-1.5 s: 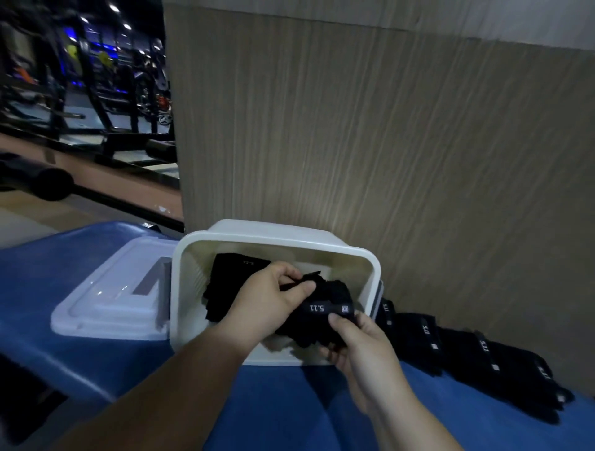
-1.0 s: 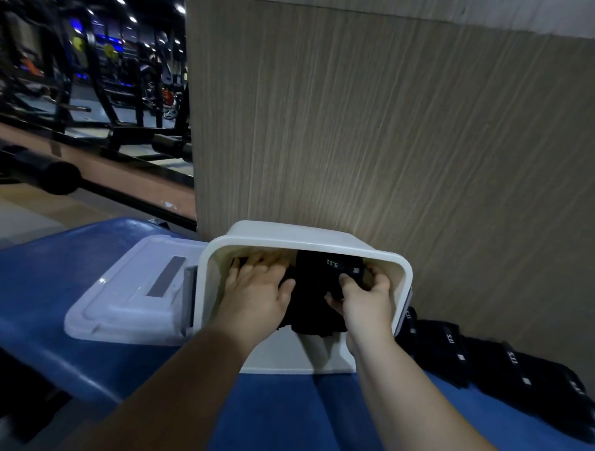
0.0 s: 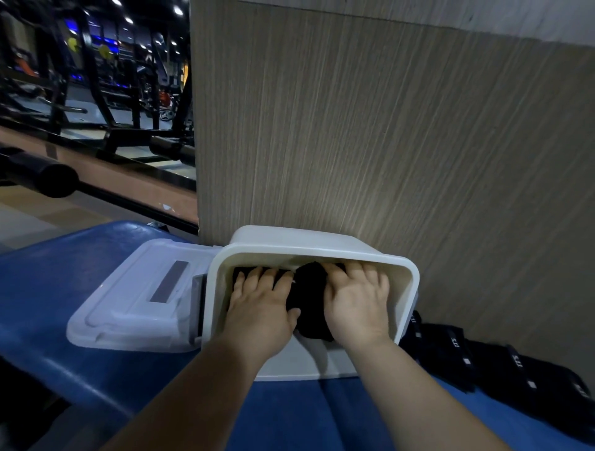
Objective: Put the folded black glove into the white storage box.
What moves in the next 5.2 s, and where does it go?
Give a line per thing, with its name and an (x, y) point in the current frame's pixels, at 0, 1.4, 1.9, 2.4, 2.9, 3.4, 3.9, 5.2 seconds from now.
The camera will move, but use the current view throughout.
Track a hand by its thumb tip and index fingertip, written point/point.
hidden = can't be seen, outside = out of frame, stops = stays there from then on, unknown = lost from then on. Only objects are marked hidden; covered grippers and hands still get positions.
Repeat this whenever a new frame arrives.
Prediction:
folded black glove: (318, 291) (336, 284) stops
folded black glove: (413, 333) (413, 333) (413, 333) (413, 333) (413, 333) (413, 333) (413, 333) (379, 381)
left hand: (300, 299)/(294, 261) (348, 313)/(347, 297) (338, 298)/(332, 281) (329, 296)/(317, 259) (337, 305)/(326, 265) (418, 374)/(415, 352) (415, 375)/(402, 338) (364, 369)/(378, 363)
right hand: (330, 286)/(326, 276) (402, 358)/(386, 332) (421, 348)/(407, 328) (353, 309)/(354, 265) (359, 312)/(358, 272) (453, 364)/(437, 339) (410, 356)/(408, 319) (424, 389)/(418, 359)

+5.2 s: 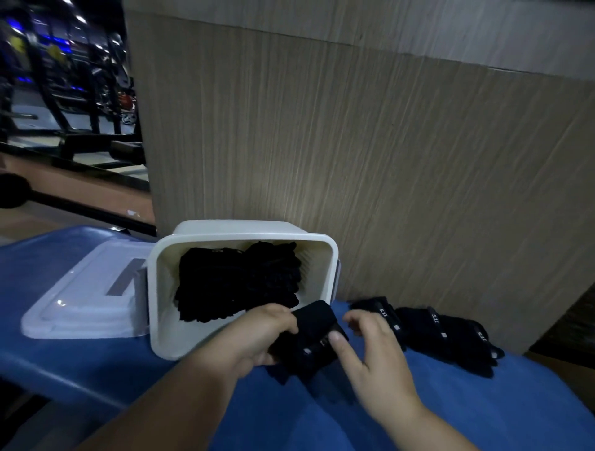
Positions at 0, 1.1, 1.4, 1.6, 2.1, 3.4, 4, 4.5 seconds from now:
folded black glove: (307, 338) (225, 263) (222, 264) (221, 264) (220, 263) (208, 257) stops
folded black glove: (379, 316) (379, 316) (379, 316) (379, 316) (379, 316) (379, 316) (376, 321) (369, 334)
left hand: (295, 330)/(307, 324) (214, 250)/(195, 235) (208, 247)/(197, 248) (212, 246)/(197, 245) (211, 251)/(196, 241) (253, 294)/(234, 276) (352, 340)/(350, 324) (366, 327)/(356, 314)
right hand: (331, 335)/(337, 318) (233, 241)/(236, 236) (225, 241)/(229, 236) (224, 241)/(231, 238) (223, 252)/(226, 239) (283, 294)/(278, 288) (387, 330)/(387, 314) (380, 324)/(377, 327)

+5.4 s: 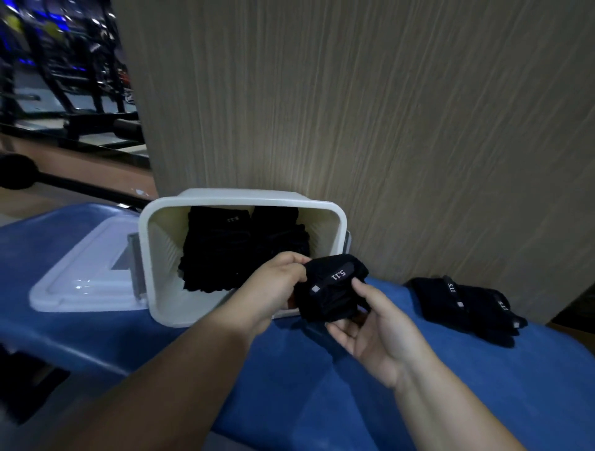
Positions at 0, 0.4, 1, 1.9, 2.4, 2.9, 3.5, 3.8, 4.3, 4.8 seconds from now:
folded black glove: (330, 287) (289, 256) (290, 235) (290, 227) (285, 231) (276, 231) (274, 234) (282, 232) (290, 225) (290, 225)
left hand: (306, 277)/(319, 269) (265, 243)/(273, 230) (246, 214)/(244, 216) (255, 224)/(255, 219) (247, 237)/(263, 233) (257, 241)/(263, 233) (261, 224)/(246, 208) (269, 226)/(272, 201) (313, 269)/(307, 252) (387, 319)/(386, 307)
right hand: (348, 284)/(331, 281) (302, 255)/(296, 253) (293, 229)/(293, 233) (298, 217)/(295, 220) (295, 214)/(296, 213) (286, 208)/(286, 214) (282, 215)/(286, 226) (292, 223)/(294, 230) (353, 285)/(351, 291) (442, 305)/(444, 289)

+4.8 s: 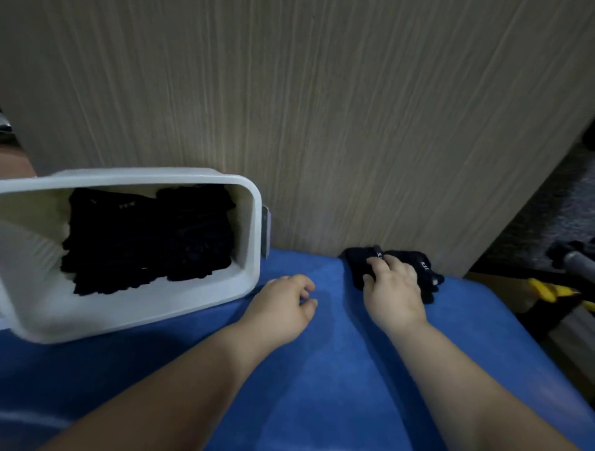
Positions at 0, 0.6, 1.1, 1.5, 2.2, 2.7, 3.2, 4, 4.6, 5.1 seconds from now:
folded black glove: (367, 264) (323, 289) (302, 299) (252, 300) (136, 230) (111, 228) (101, 226) (100, 224) (105, 223) (109, 209)
left hand: (314, 295)/(314, 283) (320, 291)/(306, 309) (308, 298)/(288, 287) (239, 281)/(249, 268) (97, 200)/(102, 201) (62, 207)/(87, 205) (63, 210)/(79, 207) (83, 218)/(75, 207) (81, 223)/(60, 206) (78, 203)/(74, 201)
right hand: (368, 273)/(371, 256) (333, 284)/(328, 284) (306, 305)/(316, 290) (258, 295)/(256, 290) (149, 217)/(155, 214) (124, 184)/(155, 178) (93, 187)/(118, 183) (102, 192)/(123, 191) (118, 209)/(134, 201) (112, 204)/(122, 179)

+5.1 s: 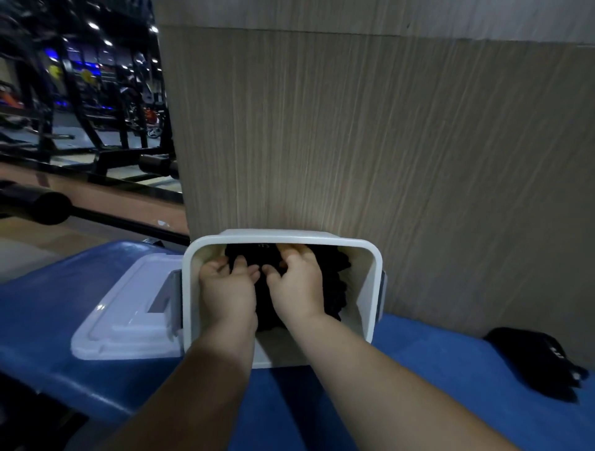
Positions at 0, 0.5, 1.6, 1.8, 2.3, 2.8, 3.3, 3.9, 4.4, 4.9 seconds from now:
folded black glove: (258, 265) (245, 262) stops
folded black glove: (537, 362) (537, 362) (537, 362) (537, 362) (526, 348) (493, 356) (437, 373) (409, 356) (355, 340) (328, 294)
left hand: (238, 258)/(232, 255) (240, 267)/(233, 259) (271, 298)/(262, 291) (331, 319)/(326, 317) (446, 378)/(442, 372) (454, 378)/(447, 366) (450, 366)/(428, 346) (412, 353)/(402, 326) (345, 331)/(344, 308) (284, 281)/(286, 265)
right hand: (267, 263)/(272, 242) (258, 259)/(257, 256) (297, 294)/(299, 292) (359, 333)/(359, 336) (541, 363)/(542, 348) (509, 359)/(522, 361) (450, 374)/(466, 379) (439, 352)/(432, 355) (377, 342)/(368, 328) (344, 293)/(347, 273)

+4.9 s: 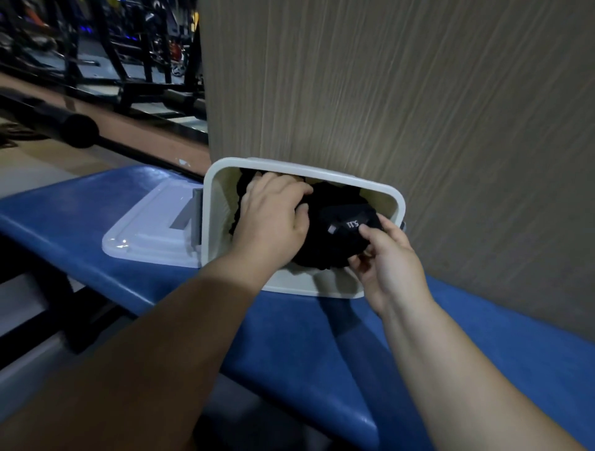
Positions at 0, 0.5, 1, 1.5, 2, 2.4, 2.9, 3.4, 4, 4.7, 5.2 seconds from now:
folded black glove: (342, 229) (337, 203) (321, 193) (317, 192) (316, 189) (320, 182) (351, 188) stops
white plastic storage box: (301, 228) (301, 228) (301, 228) (301, 228) (301, 228) (301, 228) (301, 228) (300, 228) (317, 220) (377, 247) (374, 248)
left hand: (302, 206)/(306, 193) (285, 201)/(292, 173) (297, 209)/(292, 183) (304, 193)/(301, 166) (308, 190)/(302, 174) (312, 194)/(301, 180) (312, 216)/(296, 193) (286, 225)/(272, 200) (235, 225)/(218, 218) (287, 195)/(280, 202) (288, 194)/(288, 200)
right hand: (360, 226)/(365, 209) (352, 200)/(360, 190) (340, 182)/(351, 180) (332, 180)/(336, 186) (331, 187)/(335, 185) (331, 193)/(335, 192) (362, 227)/(362, 216) (380, 246)/(384, 256) (402, 235)/(406, 244) (464, 248)/(470, 243) (456, 241)/(463, 239)

